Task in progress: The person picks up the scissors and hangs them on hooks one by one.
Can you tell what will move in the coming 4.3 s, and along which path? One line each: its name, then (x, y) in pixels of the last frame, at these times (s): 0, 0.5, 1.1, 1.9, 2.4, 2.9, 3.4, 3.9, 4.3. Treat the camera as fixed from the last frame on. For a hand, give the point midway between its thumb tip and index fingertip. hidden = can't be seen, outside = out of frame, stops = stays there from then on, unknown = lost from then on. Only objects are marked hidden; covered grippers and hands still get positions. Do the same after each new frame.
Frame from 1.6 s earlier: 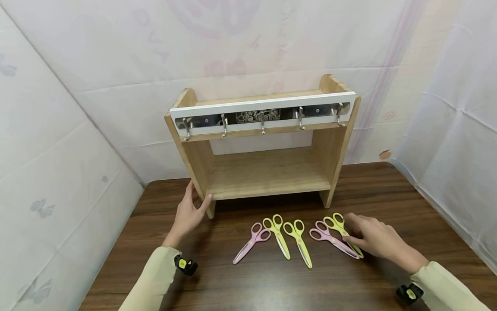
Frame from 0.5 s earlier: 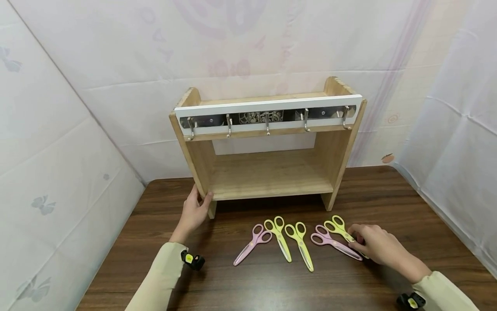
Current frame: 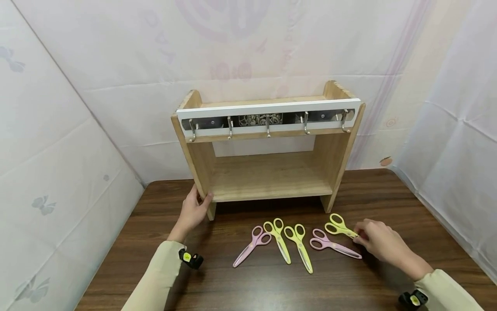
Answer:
yellow craft scissors: (346, 231) (352, 199) (353, 162) (338, 148) stops
right hand: (349, 241) (358, 207) (356, 172) (338, 161) (333, 162) (330, 164) (330, 166) (335, 167) (345, 176)

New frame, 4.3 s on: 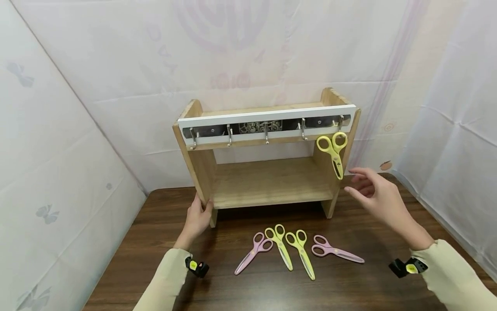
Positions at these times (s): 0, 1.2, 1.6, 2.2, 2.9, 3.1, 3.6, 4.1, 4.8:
pink craft scissors: (334, 251) (334, 251) (334, 250) (333, 250) (334, 249) (334, 249) (337, 227) (329, 189) (311, 158)
right hand: (344, 181) (333, 244) (335, 256) (340, 260) (344, 260) (344, 256) (350, 231) (341, 196) (320, 174)

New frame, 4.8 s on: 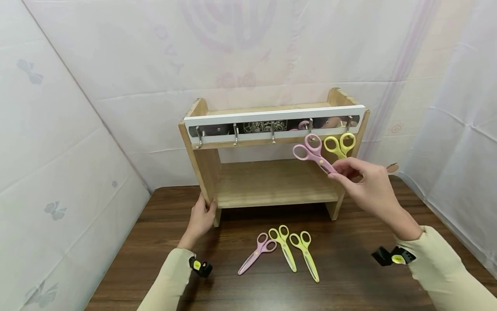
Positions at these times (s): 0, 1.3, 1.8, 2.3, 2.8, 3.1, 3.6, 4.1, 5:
pink craft scissors: (318, 159) (309, 157) stops
right hand: (327, 175) (310, 180) (307, 180) (307, 179) (310, 183) (309, 206) (303, 246) (303, 256) (310, 258)

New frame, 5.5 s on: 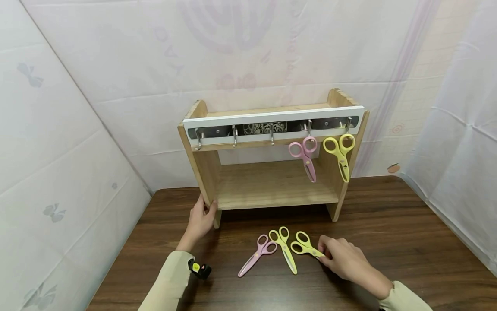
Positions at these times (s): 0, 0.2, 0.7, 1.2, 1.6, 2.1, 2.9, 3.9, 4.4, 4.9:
yellow craft scissors: (311, 250) (313, 250) (314, 249) (314, 249) (320, 234) (314, 203) (290, 171) (273, 165) stops
right hand: (315, 258) (317, 258) (318, 259) (319, 258) (326, 241) (321, 209) (294, 178) (274, 177) (272, 178) (269, 179)

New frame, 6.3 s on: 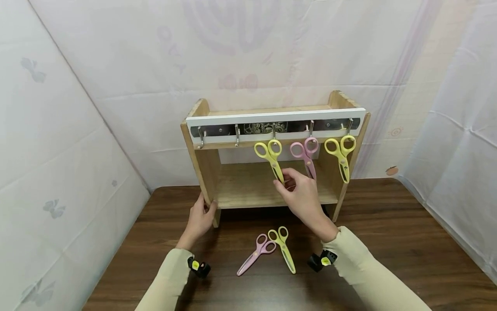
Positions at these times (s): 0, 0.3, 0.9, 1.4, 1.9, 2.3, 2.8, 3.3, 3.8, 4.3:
yellow craft scissors: (283, 247) (283, 247) (283, 247) (283, 247) (284, 248) (284, 247) (284, 247) (291, 246) (299, 246) (300, 242)
right hand: (269, 178) (271, 183) (270, 207) (269, 231) (273, 246) (275, 252) (276, 252) (288, 250) (300, 253) (305, 253)

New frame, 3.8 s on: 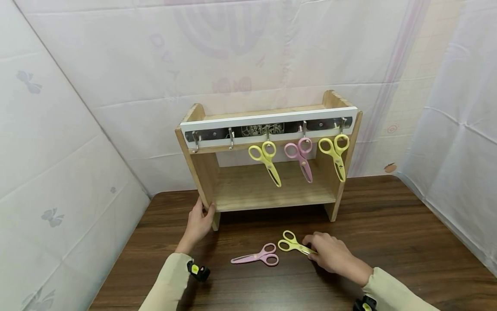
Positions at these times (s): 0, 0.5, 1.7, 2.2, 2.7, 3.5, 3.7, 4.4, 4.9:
yellow craft scissors: (297, 246) (299, 242) (294, 226) (280, 203) (259, 182) (236, 169) stops
right hand: (300, 254) (304, 253) (299, 233) (286, 208) (265, 190) (238, 182) (238, 183) (235, 185) (233, 185)

